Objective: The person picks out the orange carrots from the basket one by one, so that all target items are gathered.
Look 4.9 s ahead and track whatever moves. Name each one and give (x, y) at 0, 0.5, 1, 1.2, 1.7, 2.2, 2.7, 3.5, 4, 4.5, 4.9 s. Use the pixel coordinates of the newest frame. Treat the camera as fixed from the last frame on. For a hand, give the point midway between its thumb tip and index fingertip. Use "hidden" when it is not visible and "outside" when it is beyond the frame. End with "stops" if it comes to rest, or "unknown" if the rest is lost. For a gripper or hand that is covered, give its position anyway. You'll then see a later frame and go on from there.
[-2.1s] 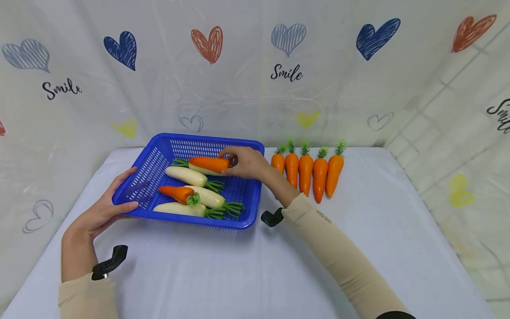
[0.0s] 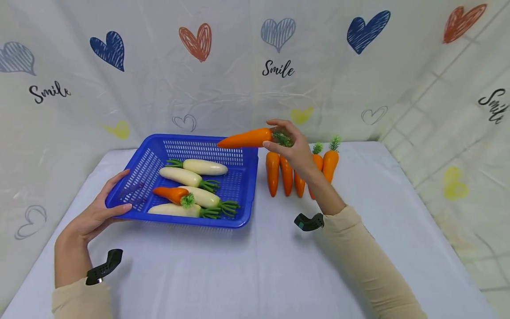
orange toy carrot: (249, 139) (266, 135) (283, 132) (287, 134) (298, 146) (309, 153) (328, 154) (339, 162) (340, 170) (342, 175) (341, 175)
right hand: (274, 132) (291, 125) (308, 124) (312, 124) (318, 129) (333, 125) (347, 130) (357, 142) (353, 150) stops

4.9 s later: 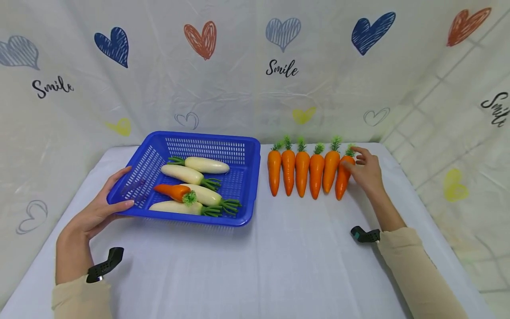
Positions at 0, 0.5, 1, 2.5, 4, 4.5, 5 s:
right hand: (355, 154) (339, 143) (310, 142) (255, 159) (212, 169) (201, 179) (192, 190)

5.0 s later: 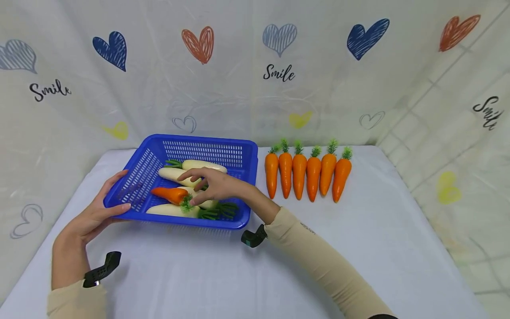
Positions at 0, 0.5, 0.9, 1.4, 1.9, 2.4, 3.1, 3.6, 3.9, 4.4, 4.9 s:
orange toy carrot: (171, 194) (171, 194) (171, 194) (170, 194) (179, 186) (194, 178) (216, 171) (227, 163) (237, 161) (250, 158) (267, 154)
right hand: (190, 192) (187, 185) (192, 197) (190, 205) (191, 179) (209, 157) (233, 141) (248, 131) (257, 128) (274, 123) (294, 120)

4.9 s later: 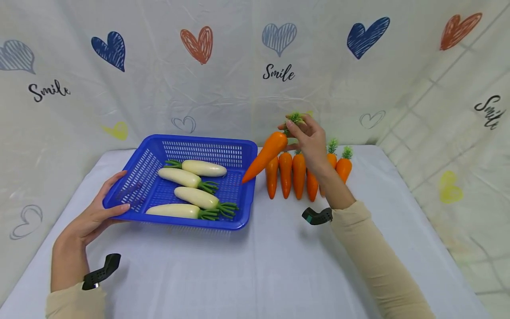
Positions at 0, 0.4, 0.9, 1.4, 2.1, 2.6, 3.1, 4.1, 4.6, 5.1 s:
orange toy carrot: (267, 154) (285, 151) (309, 152) (328, 156) (349, 165) (355, 173) (358, 178) (356, 179) stops
right hand: (294, 120) (315, 119) (340, 123) (357, 129) (376, 137) (380, 143) (377, 149) (372, 151) (373, 149) (365, 146)

